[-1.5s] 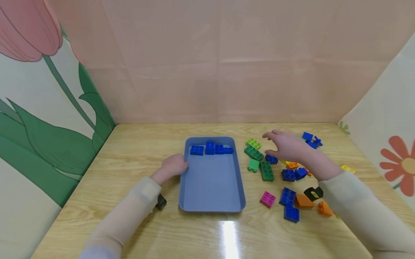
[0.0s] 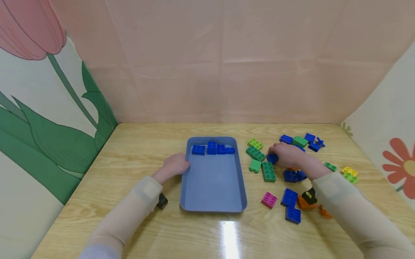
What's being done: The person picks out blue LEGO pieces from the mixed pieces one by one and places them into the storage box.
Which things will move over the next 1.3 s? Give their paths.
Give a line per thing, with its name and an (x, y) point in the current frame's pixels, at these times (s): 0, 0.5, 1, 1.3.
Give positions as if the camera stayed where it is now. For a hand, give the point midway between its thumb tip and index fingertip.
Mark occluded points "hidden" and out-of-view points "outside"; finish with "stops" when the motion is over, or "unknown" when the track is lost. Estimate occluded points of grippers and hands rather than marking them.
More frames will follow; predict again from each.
square blue LEGO brick: (272, 158) (272, 156) (272, 147) (266, 141)
right hand: (283, 160) (282, 158) (281, 148) (275, 144)

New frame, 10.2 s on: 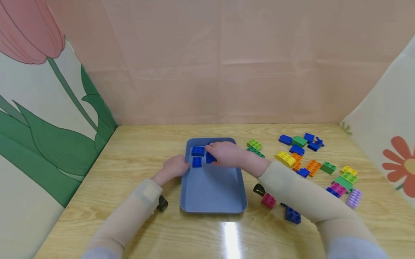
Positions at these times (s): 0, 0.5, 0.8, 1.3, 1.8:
right hand: (219, 158) (216, 160) (216, 162) (216, 161) (230, 147)

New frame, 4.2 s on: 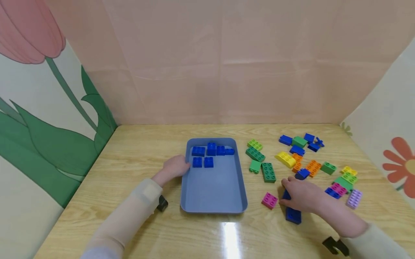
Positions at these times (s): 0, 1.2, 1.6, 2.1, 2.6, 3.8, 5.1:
rectangular blue LEGO brick: (287, 196) (285, 180) (277, 174) (261, 164) (246, 158) (220, 165) (221, 164)
right hand: (292, 195) (289, 180) (280, 174) (266, 167) (252, 159) (227, 166) (242, 154)

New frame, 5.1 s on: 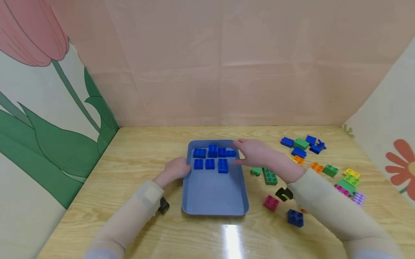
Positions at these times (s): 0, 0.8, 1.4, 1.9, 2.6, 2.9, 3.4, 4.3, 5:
square blue LEGO brick: (295, 218) (295, 218) (295, 218) (294, 214) (293, 212) (292, 211) (293, 201) (274, 171) (248, 155)
right hand: (244, 156) (283, 175) (294, 202) (297, 214) (299, 215) (298, 214) (299, 205) (280, 175) (255, 158)

